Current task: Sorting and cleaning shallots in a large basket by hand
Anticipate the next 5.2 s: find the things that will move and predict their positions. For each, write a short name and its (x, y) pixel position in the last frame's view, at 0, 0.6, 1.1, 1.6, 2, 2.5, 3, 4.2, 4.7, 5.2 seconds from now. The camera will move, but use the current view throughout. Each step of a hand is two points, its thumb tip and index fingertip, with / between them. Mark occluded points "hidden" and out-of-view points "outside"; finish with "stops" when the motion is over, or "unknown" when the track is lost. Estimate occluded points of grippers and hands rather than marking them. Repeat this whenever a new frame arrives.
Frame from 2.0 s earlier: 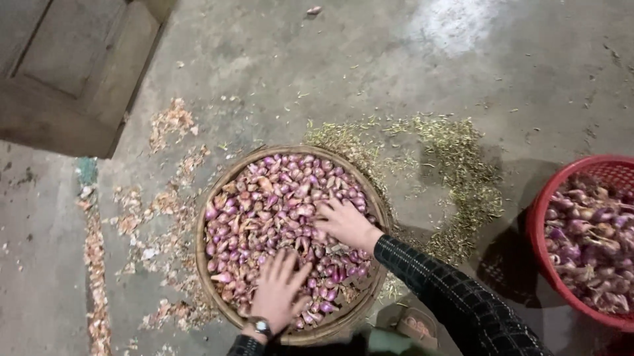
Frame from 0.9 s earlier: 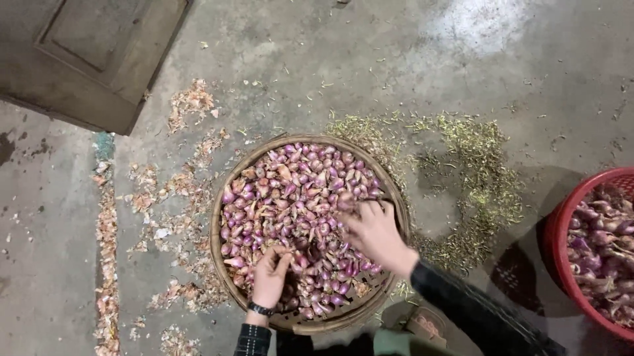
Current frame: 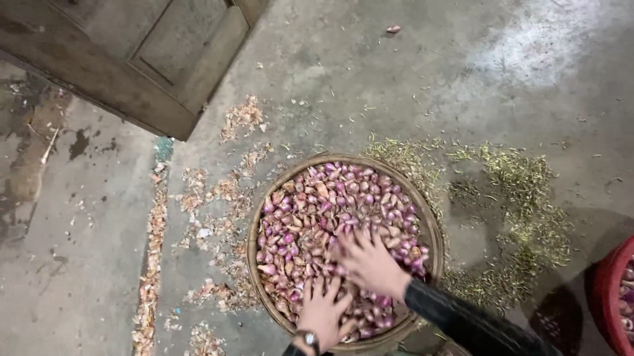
pile of purple shallots: (341, 247) (326, 243) (335, 241) (334, 238) (334, 244) (339, 244) (338, 244) (337, 238) (346, 241) (337, 238)
left hand: (358, 321)/(351, 290) (333, 271)/(329, 264) (286, 284)/(274, 271) (347, 284)/(333, 266) (312, 251)/(315, 250) (311, 282)/(321, 265) (289, 287)/(309, 264) (362, 324)/(358, 284) (311, 240)/(322, 230) (323, 305)/(334, 277)
right hand: (346, 275)/(330, 247) (347, 202)/(352, 207) (348, 262)/(343, 252) (351, 308)/(330, 255) (336, 230)/(334, 225) (336, 230)/(337, 227) (350, 272)/(343, 267) (376, 287)/(347, 302) (365, 265)/(359, 243) (372, 287)/(366, 279)

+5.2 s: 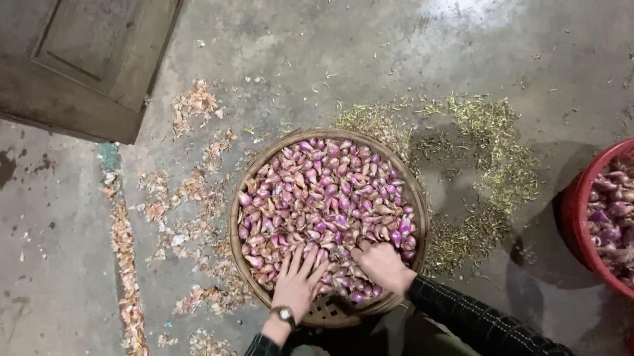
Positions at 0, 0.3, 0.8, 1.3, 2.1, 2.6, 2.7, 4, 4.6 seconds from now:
left hand: (323, 285)/(329, 257) (341, 308)/(348, 300) (323, 242)/(319, 210) (341, 250)/(342, 244) (300, 254)/(313, 244) (347, 274)/(342, 257) (365, 255)/(368, 238) (308, 243)/(307, 230) (283, 231)/(286, 219)
right hand: (369, 259)/(362, 252) (361, 264)/(355, 257) (382, 277)/(369, 279) (368, 239)/(365, 232) (396, 246)/(389, 259) (394, 250)/(390, 254) (392, 246)/(388, 249) (373, 247)/(368, 254) (369, 248)/(361, 248)

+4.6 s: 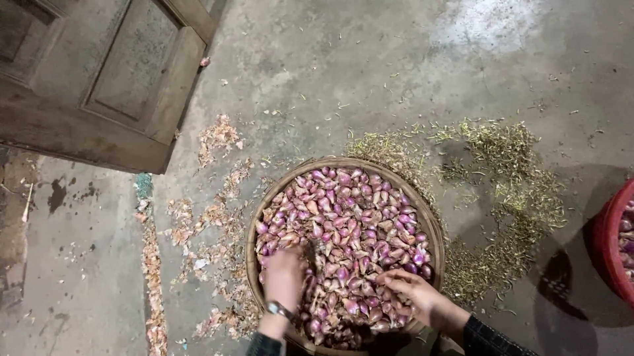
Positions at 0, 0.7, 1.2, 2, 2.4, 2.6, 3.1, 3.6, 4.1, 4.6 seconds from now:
left hand: (298, 261)/(301, 248) (335, 222)/(338, 191) (347, 287)/(342, 278) (346, 247)/(341, 224) (338, 265)/(343, 254) (323, 212)/(329, 191) (324, 219)/(326, 212) (352, 223)/(350, 191) (331, 321)/(346, 294) (322, 228)/(330, 212)
right hand: (385, 280)/(377, 280) (387, 256)/(377, 249) (351, 198)/(350, 191) (422, 219)/(415, 214) unknown

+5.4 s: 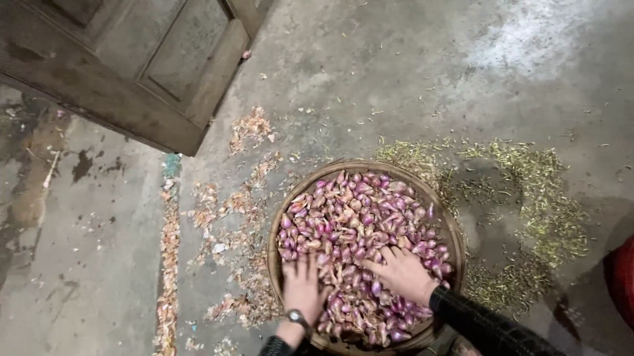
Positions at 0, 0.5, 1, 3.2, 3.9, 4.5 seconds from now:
left hand: (333, 289)/(311, 254) (363, 252)/(354, 219) (335, 333)/(353, 285) (389, 318)/(404, 287) (353, 238)/(351, 234) (311, 254)/(317, 236)
right hand: (380, 268)/(363, 254) (360, 221)/(372, 209) (375, 343)/(361, 297) (473, 252)/(469, 239) (384, 262)/(379, 249) (417, 272)/(405, 263)

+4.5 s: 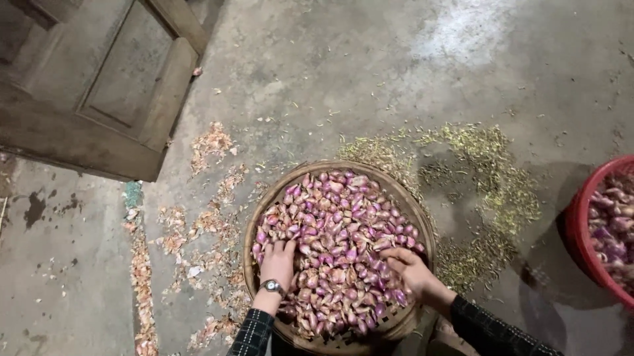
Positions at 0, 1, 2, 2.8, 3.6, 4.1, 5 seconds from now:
left hand: (288, 262)/(292, 244) (320, 274)/(322, 260) (312, 241)/(308, 225) (333, 304)/(349, 293) (353, 323)/(353, 272) (321, 276)/(327, 262) (307, 258)/(308, 245)
right hand: (391, 262)/(379, 255) (374, 244)/(377, 233) unknown

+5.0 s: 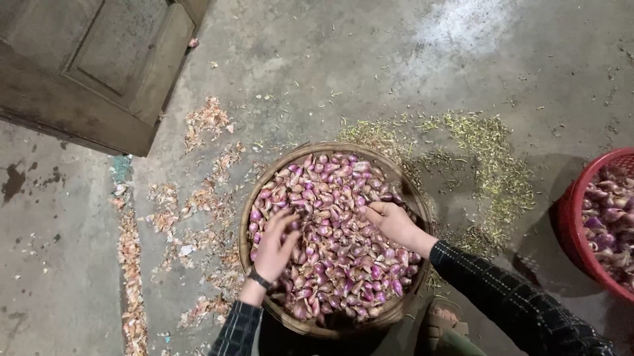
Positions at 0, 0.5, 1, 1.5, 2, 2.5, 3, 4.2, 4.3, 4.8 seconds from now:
left hand: (298, 232)/(299, 219) (314, 272)/(315, 257) (344, 280)/(332, 268) (331, 247)/(333, 242) (338, 256)/(344, 248) (355, 281)/(363, 265) (327, 269)/(333, 264) (331, 223)/(320, 195) (337, 237)/(330, 211) (338, 293)/(338, 270)
right hand: (363, 213)/(364, 223) (349, 272)/(331, 256) (345, 271)/(335, 268) (378, 245)/(370, 253) (364, 272)/(354, 269) (357, 277)/(366, 287) (379, 271)/(371, 276) (610, 212)/(615, 205) (631, 213)/(627, 213) (345, 203)/(340, 197)

